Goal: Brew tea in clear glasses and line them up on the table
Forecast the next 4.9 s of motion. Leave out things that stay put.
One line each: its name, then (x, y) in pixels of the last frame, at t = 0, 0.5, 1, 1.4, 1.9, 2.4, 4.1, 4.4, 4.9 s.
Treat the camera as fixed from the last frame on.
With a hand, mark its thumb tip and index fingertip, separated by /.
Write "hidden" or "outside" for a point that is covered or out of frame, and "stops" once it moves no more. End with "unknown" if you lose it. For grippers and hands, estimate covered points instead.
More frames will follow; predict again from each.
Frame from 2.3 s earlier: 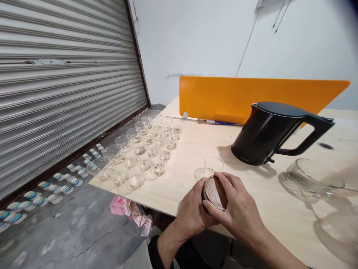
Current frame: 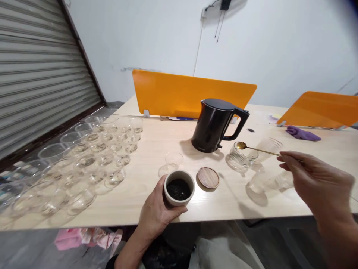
beige ceramic tea canister: (179, 190) (179, 188) (179, 187) (179, 188) (179, 188) (179, 188) (180, 189) (179, 188) (185, 198)
long golden spoon: (260, 150) (186, 187) (184, 191) (189, 180) (193, 176) (198, 165) (250, 154) (248, 155) (246, 157)
left hand: (183, 204)/(169, 175) (185, 206)/(170, 173) (185, 207)/(169, 173) (186, 207)/(169, 173) (186, 208)/(169, 173) (186, 208)/(169, 172) (183, 205)/(170, 174) (184, 205)/(170, 173) (191, 223)/(176, 180)
right hand: (286, 158)/(280, 152) (214, 190)/(203, 188) (206, 190)/(197, 190) (213, 175)/(210, 174) (216, 172)/(215, 169) (219, 161)/(218, 161) (254, 141)/(259, 150) (240, 157)/(243, 149) (203, 180)/(203, 164)

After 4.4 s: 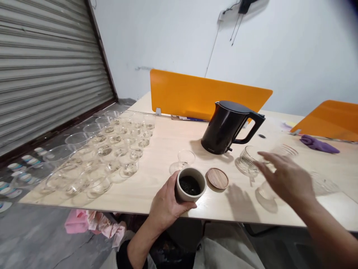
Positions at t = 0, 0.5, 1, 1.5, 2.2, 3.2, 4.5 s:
beige ceramic tea canister: (190, 186) (196, 195) (189, 193) (187, 194) (188, 193) (185, 137) (185, 137)
round wooden lid: (217, 179) (217, 177) (199, 187) (192, 190) (192, 189) (187, 128) (186, 130)
left hand: (194, 203)/(181, 171) (201, 221)/(188, 177) (201, 214)/(186, 176) (200, 211)/(186, 176) (197, 210)/(185, 175) (202, 214)/(192, 186) (199, 211)/(191, 186)
right hand: (253, 162)/(256, 154) (213, 181)/(213, 166) (194, 197)/(190, 169) (187, 201)/(182, 173) (185, 203)/(182, 172) (181, 135)/(183, 123) (198, 137)/(197, 129)

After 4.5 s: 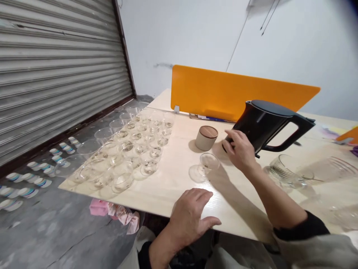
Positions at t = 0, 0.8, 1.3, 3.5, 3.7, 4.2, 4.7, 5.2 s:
black electric kettle: (260, 129) (260, 129) (260, 129) (294, 215) (287, 209) (286, 207) (284, 207) (283, 207)
left hand: (224, 226)/(215, 195) (219, 222)/(215, 197) (215, 218)/(215, 198) (297, 243)/(257, 191) (292, 237)/(256, 190) (283, 228)/(255, 190) stops
right hand: (223, 141)/(222, 132) (229, 181)/(220, 177) (217, 153)/(218, 144) unknown

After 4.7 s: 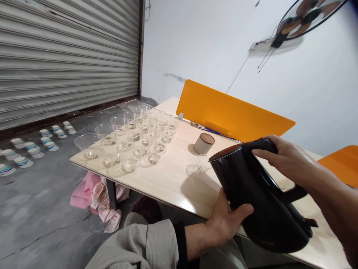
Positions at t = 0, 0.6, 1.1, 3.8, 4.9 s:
black electric kettle: (258, 197) (257, 197) (258, 198) hidden (247, 146)
left hand: (254, 207)/(238, 186) (255, 208)/(239, 187) (255, 209)/(238, 188) (208, 200)/(209, 193) (196, 178)/(186, 161)

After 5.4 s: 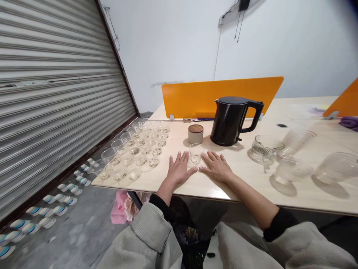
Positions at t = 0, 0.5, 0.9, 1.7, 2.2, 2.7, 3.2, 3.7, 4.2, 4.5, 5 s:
right hand: (199, 167)/(202, 154) (201, 170)/(202, 157) (206, 166)/(210, 155) (201, 169)/(207, 156) stops

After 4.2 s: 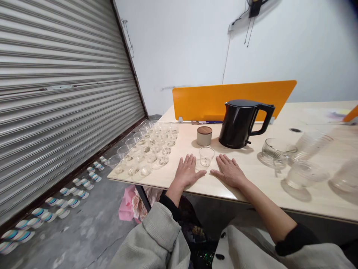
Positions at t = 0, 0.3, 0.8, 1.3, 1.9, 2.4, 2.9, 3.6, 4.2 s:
clear plastic cup: (206, 157) (206, 157) (206, 157) (206, 157) (206, 157) (206, 157) (206, 157) (206, 156) (184, 160)

